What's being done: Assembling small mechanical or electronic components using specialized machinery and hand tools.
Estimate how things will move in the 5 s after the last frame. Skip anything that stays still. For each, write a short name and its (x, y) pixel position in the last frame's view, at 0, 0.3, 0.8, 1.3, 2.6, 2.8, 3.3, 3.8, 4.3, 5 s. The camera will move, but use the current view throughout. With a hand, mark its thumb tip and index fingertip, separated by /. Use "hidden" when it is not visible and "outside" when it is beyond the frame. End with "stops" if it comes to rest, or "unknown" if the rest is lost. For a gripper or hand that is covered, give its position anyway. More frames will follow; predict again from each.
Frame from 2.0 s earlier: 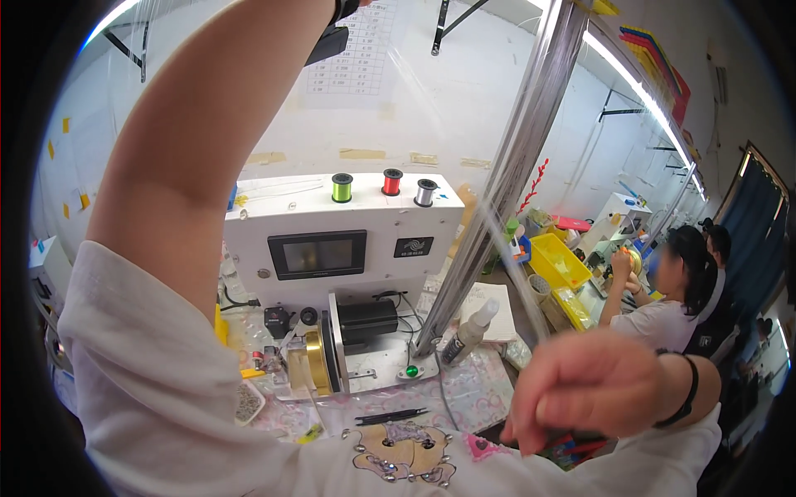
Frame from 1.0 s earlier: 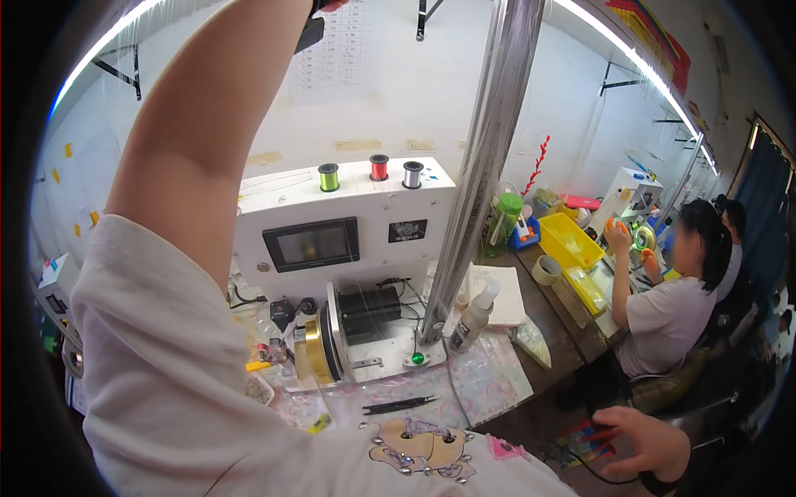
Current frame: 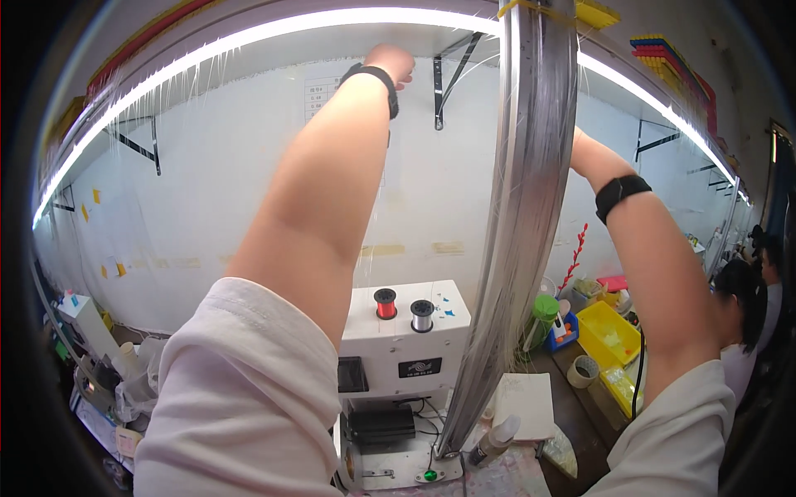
bundle of clear nylon lines: (483, 61) (461, 59) (471, 43) (482, 39) hidden hidden hidden hidden hidden hidden
orange notched foam board: hidden hidden hidden hidden hidden hidden hidden hidden (461, 364) (438, 348)
left hand: (405, 61)/(410, 66) (454, 53)/(462, 61) (458, 44)/(467, 52) (470, 45)/(473, 51) unknown
right hand: (518, 149)/(518, 140) (475, 71)/(480, 75) (446, 70)/(442, 60) (484, 98)/(480, 102) unknown

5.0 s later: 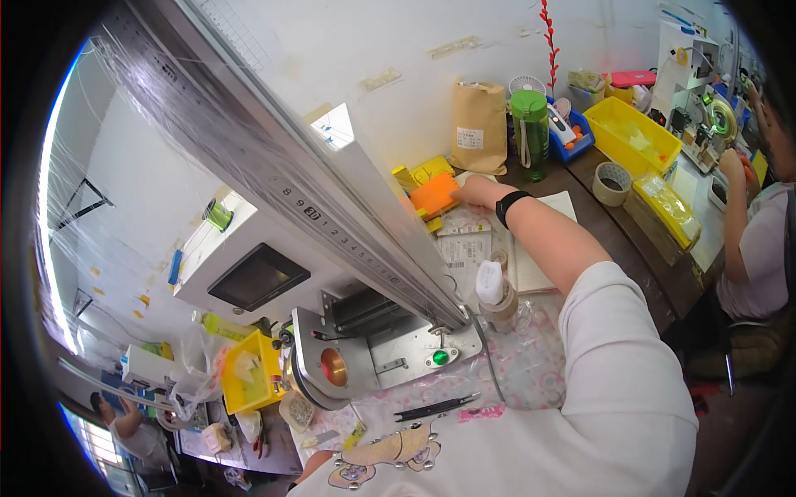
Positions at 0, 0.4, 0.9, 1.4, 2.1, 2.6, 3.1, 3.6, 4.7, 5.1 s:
orange notched foam board: (435, 195) (431, 138) (499, 29) hidden hidden outside outside (531, 468) (578, 381) (577, 371)
clear plastic packet of pale parts: (604, 303) (604, 303) (604, 303) (604, 303) (604, 303) (604, 303) (604, 303) (604, 303) (591, 276) (585, 297)
left hand: (330, 432)/(326, 432) (336, 435)/(333, 434) (355, 459)/(354, 456) (324, 472)/(321, 471) outside outside outside (427, 492)/(419, 452) (535, 427)/(526, 398) (527, 426)/(525, 396)
right hand: (448, 193)/(464, 200) (459, 110)/(461, 116) outside/(616, 0) unknown

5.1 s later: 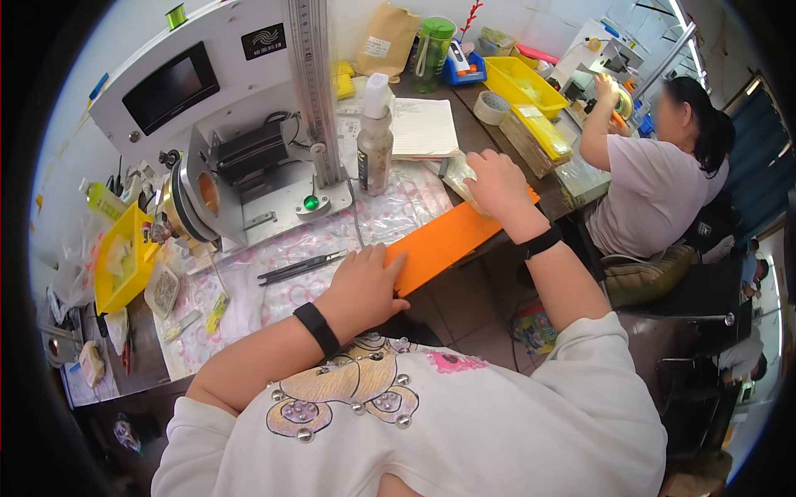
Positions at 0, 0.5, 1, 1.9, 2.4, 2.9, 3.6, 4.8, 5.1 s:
gray gel pen: hidden hidden (415, 135) (441, 273) (425, 279) (423, 305) (479, 148) (481, 153) (540, 172)
gray pen cap: hidden hidden hidden (377, 293) (365, 267) (374, 340) (235, 333) (232, 318) (238, 289)
left hand: (402, 298)/(398, 260) (277, 331)/(268, 293) (254, 339)/(243, 308) (378, 323)/(374, 291) (374, 314)/(361, 276) (362, 358)/(344, 354) (239, 344)/(231, 346) (239, 327)/(231, 336) (245, 309)/(235, 298)
right hand: (470, 181)/(473, 171) (461, 156)/(461, 148) (442, 148)/(440, 144) (504, 249)/(460, 268) (393, 283)/(380, 223) (420, 296)/(402, 301) (446, 152)/(459, 154) (448, 159)/(459, 162) (502, 154)/(493, 157)

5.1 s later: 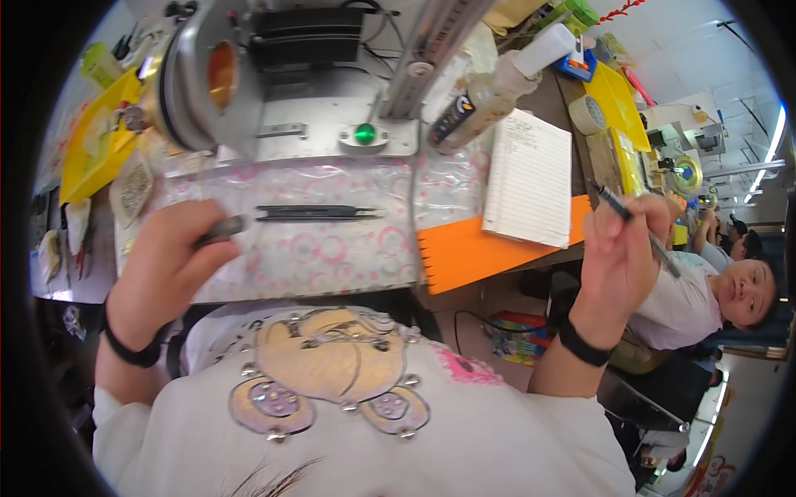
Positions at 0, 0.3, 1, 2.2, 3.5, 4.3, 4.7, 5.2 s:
orange notched foam board: (479, 251) (479, 251) (479, 251) (479, 251) (479, 251) (497, 237) (496, 241) (495, 247)
lined paper notebook: (530, 178) (530, 178) (530, 178) (525, 175) (537, 103) stops
gray gel pen: (637, 230) (501, 321) (319, 425) (548, 89) (548, 89) (548, 89) (548, 89) hidden
gray pen cap: (221, 230) (325, 285) (235, 367) hidden hidden hidden hidden hidden
left hand: (226, 261)/(215, 241) (317, 326)/(298, 280) (248, 366)/(237, 343) (180, 286)/(187, 276) (308, 289)/(318, 248) (404, 272)/(438, 225) (407, 277)/(438, 227) (402, 281)/(434, 234)
right hand: (641, 210)/(627, 204) (535, 379)/(461, 329) (255, 384)/(260, 372) (560, 144)/(581, 141) (562, 221)/(576, 208) (555, 240)/(573, 228) (575, 201)/(580, 191) (578, 189)/(584, 184)

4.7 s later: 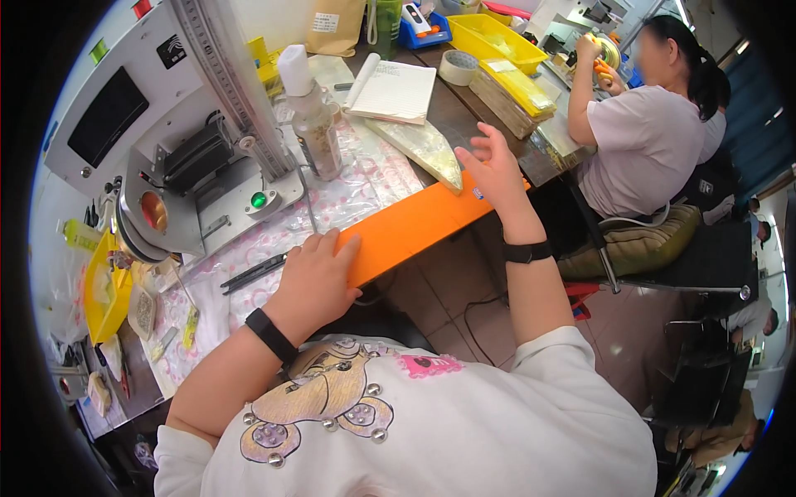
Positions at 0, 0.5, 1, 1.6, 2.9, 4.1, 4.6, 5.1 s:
orange notched foam board: (420, 224) (413, 229) (407, 228) (398, 233) stops
single thin clear line: hidden hidden hidden hidden (460, 114) (217, 314) (239, 130) hidden
left hand: (351, 291)/(351, 238) (346, 296)/(346, 245) (313, 298)/(311, 251) (298, 308)/(293, 271) (276, 289)/(272, 259) (145, 287)/(183, 323) unknown
right hand: (468, 146)/(474, 135) (463, 134)/(472, 127) (488, 170)/(483, 178) (404, 176)/(432, 181) (475, 80)/(473, 110) (251, 301)/(262, 297) (452, 86)/(468, 87) (510, 107)/(518, 81)

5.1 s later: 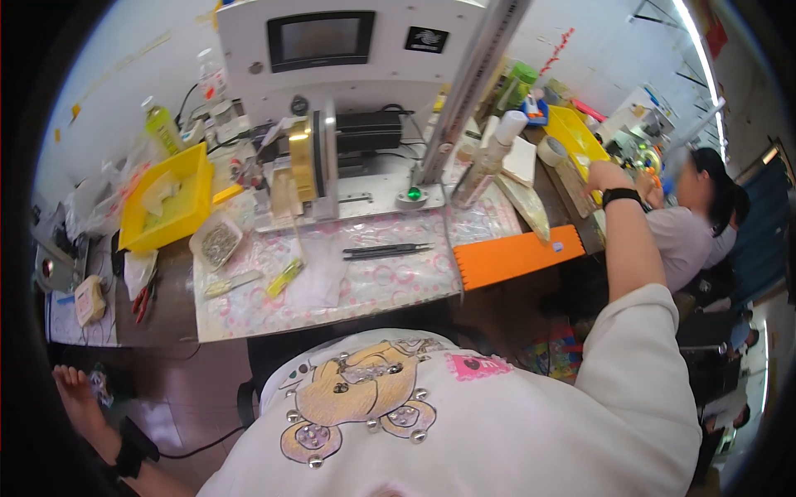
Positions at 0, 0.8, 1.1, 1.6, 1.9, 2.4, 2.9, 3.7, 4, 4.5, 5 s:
right hand: (587, 196)/(596, 179) (307, 270)/(302, 263) (294, 203)/(297, 202) (230, 213)/(228, 211) (230, 222)/(229, 220) (238, 217)/(238, 213) (205, 296)/(204, 288) (215, 295)/(219, 290) (221, 339)/(228, 326) (341, 246)/(329, 221) (307, 137)/(313, 119)

